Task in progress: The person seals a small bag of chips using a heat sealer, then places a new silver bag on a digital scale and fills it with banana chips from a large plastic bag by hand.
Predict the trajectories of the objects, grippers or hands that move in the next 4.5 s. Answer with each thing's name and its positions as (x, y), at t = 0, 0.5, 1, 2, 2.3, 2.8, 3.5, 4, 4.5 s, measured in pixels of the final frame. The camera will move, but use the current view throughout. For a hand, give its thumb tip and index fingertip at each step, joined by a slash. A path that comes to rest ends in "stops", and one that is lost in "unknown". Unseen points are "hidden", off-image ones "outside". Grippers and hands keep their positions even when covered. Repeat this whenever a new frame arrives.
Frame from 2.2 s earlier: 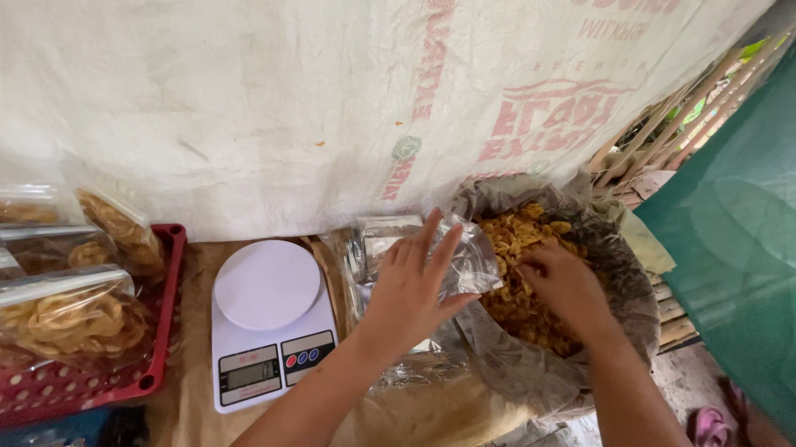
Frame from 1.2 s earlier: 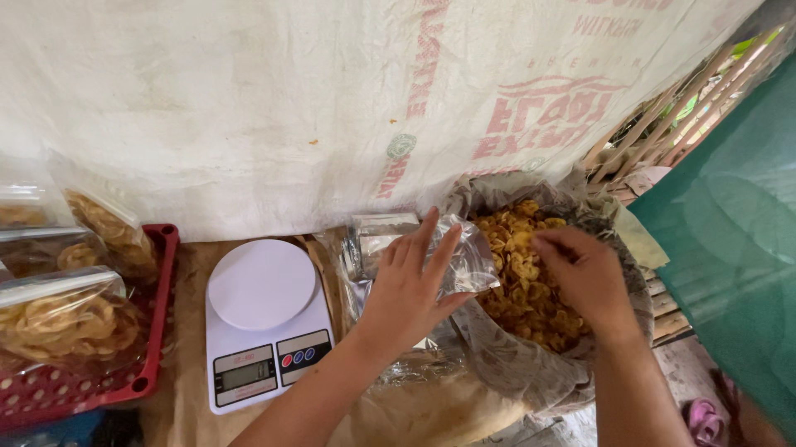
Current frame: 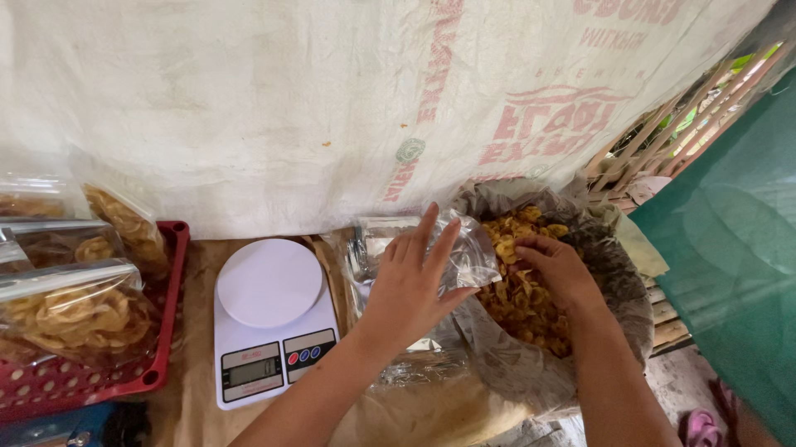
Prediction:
silver foil pouch: (458, 256) (462, 261) (445, 244) (461, 251) (459, 255) (455, 250) (454, 247) stops
left hand: (475, 291)/(453, 218) (474, 294)/(457, 221) (469, 277)/(434, 196) (477, 289)/(451, 212) (476, 293)/(453, 216) (472, 287)/(446, 212) (470, 284)/(445, 209) stops
right hand: (520, 248)/(514, 242) (498, 235)/(495, 218) (537, 303)/(547, 301) (528, 283)/(540, 278) (535, 265)/(536, 258) (523, 251)/(526, 238) (536, 277)/(542, 274) (546, 239)/(536, 230) (561, 237)/(553, 238)

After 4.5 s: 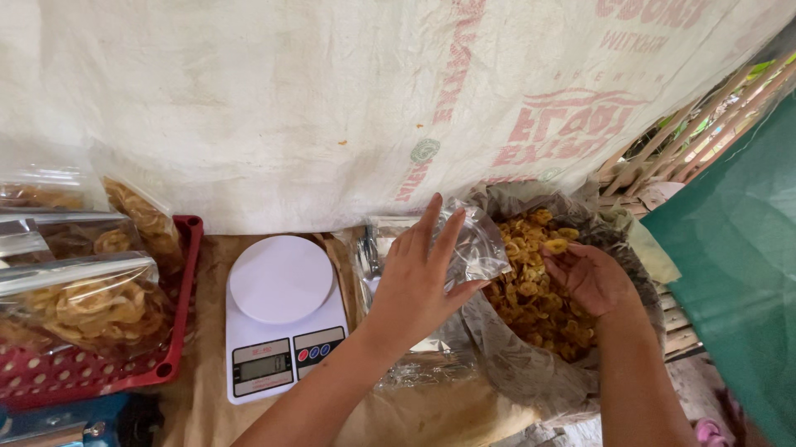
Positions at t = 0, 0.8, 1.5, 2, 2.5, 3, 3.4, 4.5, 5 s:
right hand: (574, 245)/(566, 246) (569, 247)/(561, 248) (567, 255)/(553, 254) (565, 265)/(556, 253) (558, 266)/(548, 252) (557, 257)/(543, 245) (554, 262)/(541, 244) (556, 260)/(553, 247) (521, 256)/(523, 248)

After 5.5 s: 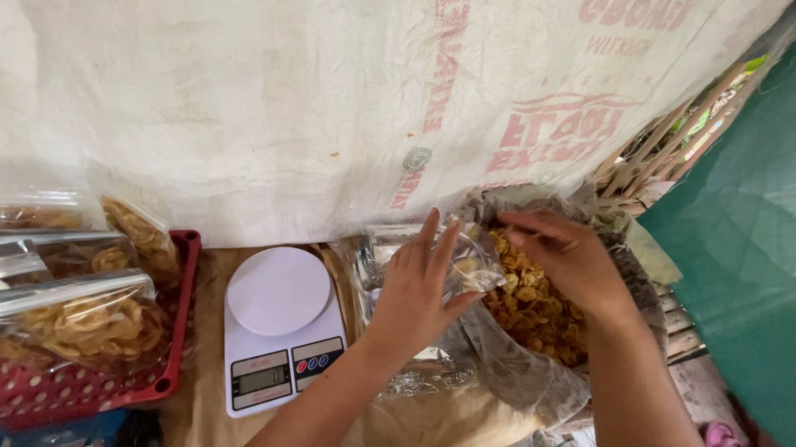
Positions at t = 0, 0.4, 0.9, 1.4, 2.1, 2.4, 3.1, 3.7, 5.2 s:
left hand: (482, 296)/(452, 221) (472, 296)/(446, 220) (477, 298)/(452, 225) (471, 292)/(446, 221) (471, 293)/(446, 220) (469, 291)/(438, 215) (471, 291)/(442, 216) (471, 291)/(443, 218) (474, 284)/(440, 211)
right hand: (516, 239)/(508, 222) (515, 270)/(513, 259) (521, 231)/(518, 221) (508, 226)/(504, 220) (515, 226)/(507, 213) (520, 223)/(519, 218) (518, 245)/(516, 239) (511, 232)/(505, 220) (536, 295)/(536, 289)

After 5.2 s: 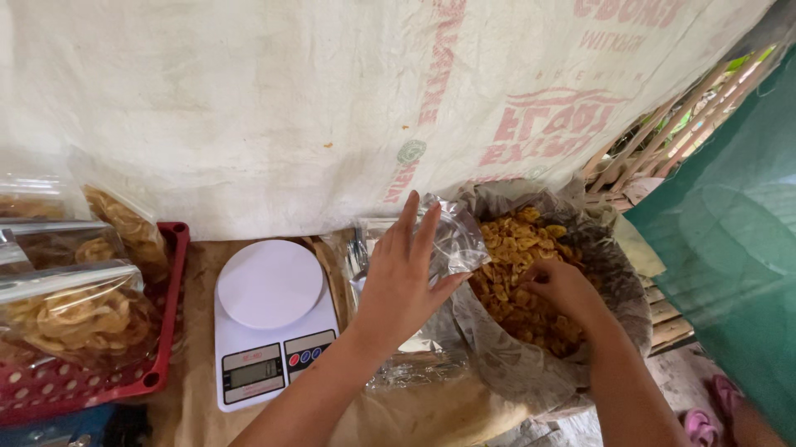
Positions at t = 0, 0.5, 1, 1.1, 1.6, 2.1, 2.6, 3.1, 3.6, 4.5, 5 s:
silver foil pouch: (444, 245) (444, 243) (447, 246) (448, 244) (448, 245) (447, 246) (465, 259) (455, 251) stops
left hand: (466, 277)/(432, 203) (464, 275)/(432, 200) (467, 280)/(436, 205) (464, 279)/(436, 203) (463, 279)/(437, 204) (462, 281)/(435, 206) (475, 293)/(456, 219) (471, 286)/(445, 212) stops
right hand: (526, 286)/(527, 281) (535, 300)/(541, 284) (553, 309)/(571, 302) (547, 298)/(555, 295) (553, 304)/(559, 288) (580, 296)/(591, 290) (502, 239)/(497, 221) (541, 297)/(548, 289) (549, 310)/(549, 298) (530, 247)/(529, 238) (550, 290)/(553, 277)

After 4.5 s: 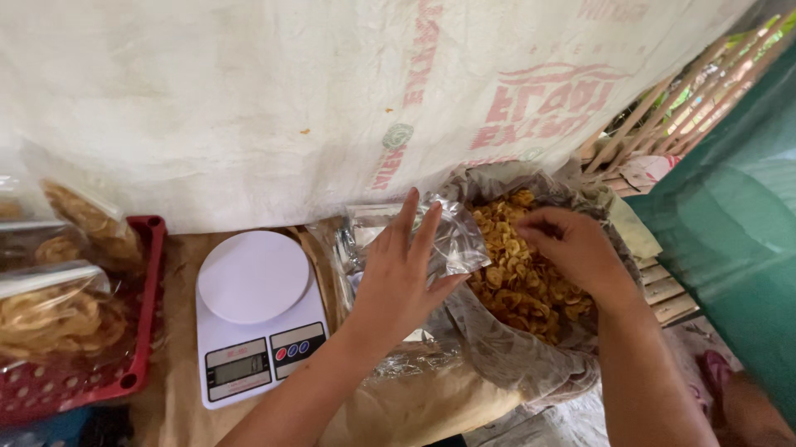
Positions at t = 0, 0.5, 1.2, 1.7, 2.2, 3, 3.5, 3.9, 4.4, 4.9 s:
silver foil pouch: (445, 243) (445, 241) (445, 238) (436, 237) stops
yellow banana chip: hidden hidden hidden hidden hidden (537, 234) (537, 233) (537, 236) (514, 204) (450, 205)
left hand: (462, 278)/(434, 203) (462, 278)/(434, 202) (460, 275)/(431, 198) (456, 271)/(423, 194) (453, 269)/(422, 192) (452, 271)/(422, 195) (453, 270)/(419, 192) (452, 269)/(420, 192) (455, 273)/(428, 197) (458, 268)/(416, 190)
right hand: (525, 236)/(524, 227) (546, 279)/(548, 265) (523, 221)/(520, 205) (535, 288)/(532, 279) (531, 278)/(533, 270) (551, 235)/(544, 222) (551, 226)/(541, 223) (550, 235)/(537, 230) (526, 193)/(516, 184) (453, 194)/(433, 175)

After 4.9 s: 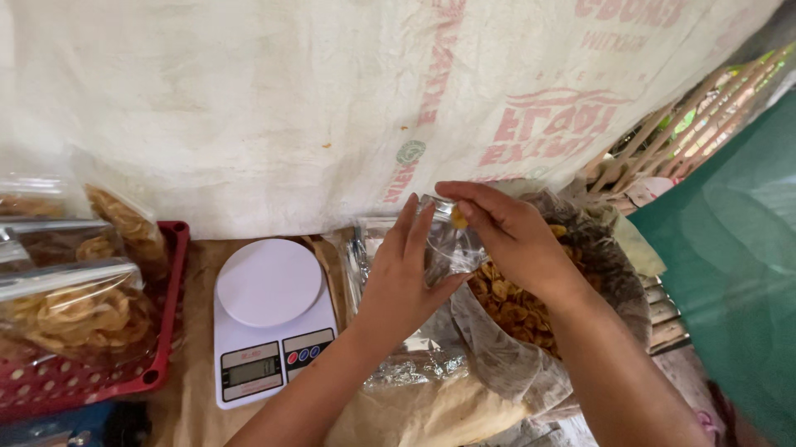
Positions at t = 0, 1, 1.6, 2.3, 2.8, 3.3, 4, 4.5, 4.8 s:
silver foil pouch: (443, 246) (438, 241) (437, 239) (462, 260) (455, 252) stops
left hand: (465, 278)/(427, 203) (458, 272)/(423, 195) (458, 270)/(422, 194) (474, 296)/(455, 223) (471, 289)/(444, 213) stops
right hand: (462, 207)/(443, 189) (522, 282)/(524, 265) (509, 284)/(523, 269) (506, 245)/(500, 219) (514, 257)/(530, 252) (520, 219)/(512, 198) (512, 246)/(512, 236) (515, 217)/(509, 206) (500, 280)/(513, 270)

